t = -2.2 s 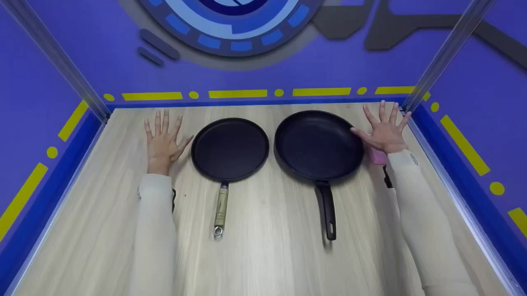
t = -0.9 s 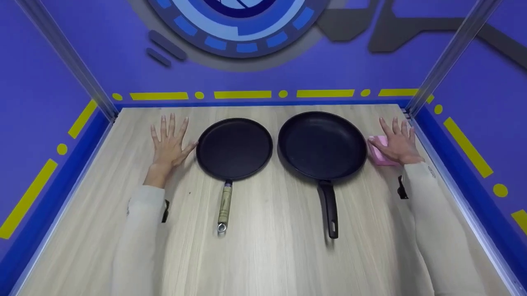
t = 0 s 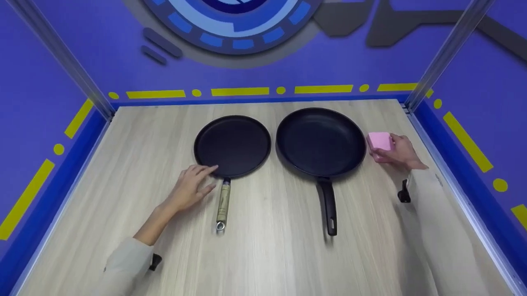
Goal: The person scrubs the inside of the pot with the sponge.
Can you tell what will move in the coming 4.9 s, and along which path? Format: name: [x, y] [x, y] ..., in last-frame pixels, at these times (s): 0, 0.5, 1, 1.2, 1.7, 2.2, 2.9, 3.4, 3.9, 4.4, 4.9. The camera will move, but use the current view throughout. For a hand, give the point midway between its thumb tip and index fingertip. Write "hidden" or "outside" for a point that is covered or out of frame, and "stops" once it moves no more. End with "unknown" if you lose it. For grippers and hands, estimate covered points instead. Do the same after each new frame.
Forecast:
pink sponge: [380, 145] [380, 144] [382, 135] [378, 126] [373, 109] [341, 110] [274, 129] [254, 145] [249, 145] [243, 151] [240, 154]
left hand: [220, 178] [231, 193] stops
right hand: [383, 145] [383, 148] [385, 138] [384, 129] [377, 112] [347, 113] [281, 134] [262, 151] [257, 151] [250, 157] [246, 163]

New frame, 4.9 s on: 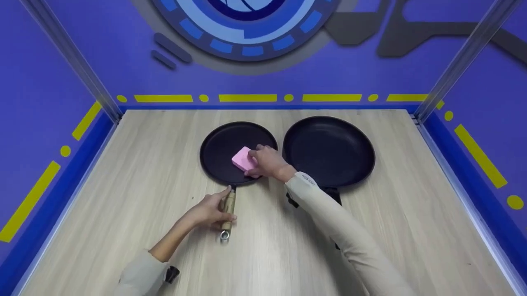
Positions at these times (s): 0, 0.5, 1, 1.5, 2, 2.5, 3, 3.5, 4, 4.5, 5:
pink sponge: [246, 161] [245, 161] [239, 164] [219, 163] [215, 148] [229, 135] [249, 133] [250, 136] [249, 135] [249, 138] [244, 151]
right hand: [252, 171] [250, 172] [244, 174] [225, 170] [223, 155] [236, 141] [255, 141] [259, 144] [257, 144] [260, 149] [254, 161]

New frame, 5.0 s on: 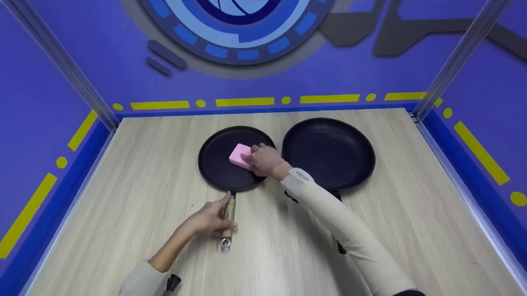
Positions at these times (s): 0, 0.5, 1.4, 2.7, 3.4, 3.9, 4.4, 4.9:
pink sponge: [243, 156] [232, 172] [254, 144] [215, 165] [226, 140] [238, 137] [221, 163] [222, 160]
right hand: [254, 166] [242, 182] [263, 154] [220, 173] [233, 146] [243, 144] [231, 167] [232, 167]

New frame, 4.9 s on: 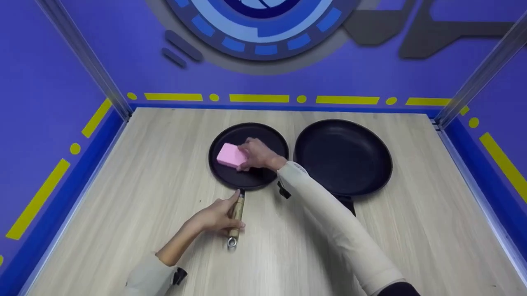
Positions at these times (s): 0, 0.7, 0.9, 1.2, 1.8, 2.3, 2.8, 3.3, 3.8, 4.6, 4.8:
pink sponge: [232, 156] [251, 144] [241, 156] [234, 171] [262, 137] [236, 171] [240, 173] [243, 174] [262, 151] [236, 172] [228, 165]
right hand: [242, 165] [257, 151] [248, 162] [236, 175] [264, 142] [240, 179] unknown

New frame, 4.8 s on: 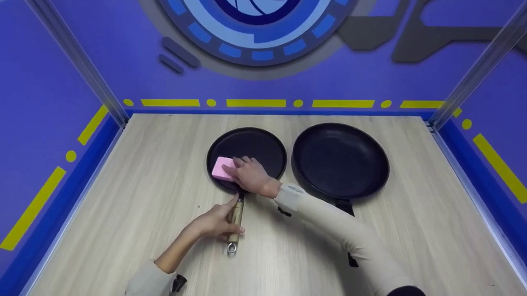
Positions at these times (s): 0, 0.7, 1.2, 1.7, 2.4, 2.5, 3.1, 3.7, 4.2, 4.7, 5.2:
pink sponge: [226, 169] [242, 139] [258, 142] [260, 159] [255, 166] [254, 168] [290, 154] [329, 152] stops
left hand: [244, 214] [244, 214] [244, 214] [243, 214] [243, 214] [244, 215] [244, 214] [292, 202] [340, 218] [355, 221] [360, 226]
right hand: [231, 175] [247, 144] [266, 149] [267, 169] [262, 176] [261, 177] [293, 160] [332, 159] [336, 167] [335, 167] [332, 165]

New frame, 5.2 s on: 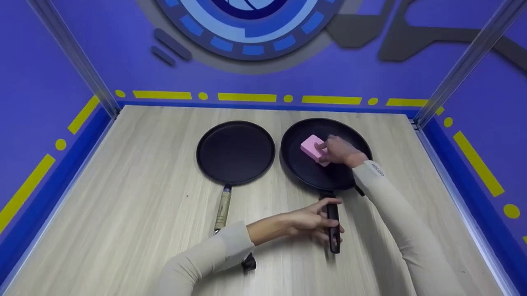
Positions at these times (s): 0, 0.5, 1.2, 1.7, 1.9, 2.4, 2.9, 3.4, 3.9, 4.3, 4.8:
pink sponge: [315, 149] [309, 137] [335, 132] [352, 146] [357, 163] [349, 176] [320, 173] [299, 151] [308, 140] [302, 159] [328, 169]
right hand: [319, 158] [313, 146] [334, 144] [360, 152] [365, 167] [348, 179] [322, 175] [301, 151] [307, 143] [304, 167] [333, 177]

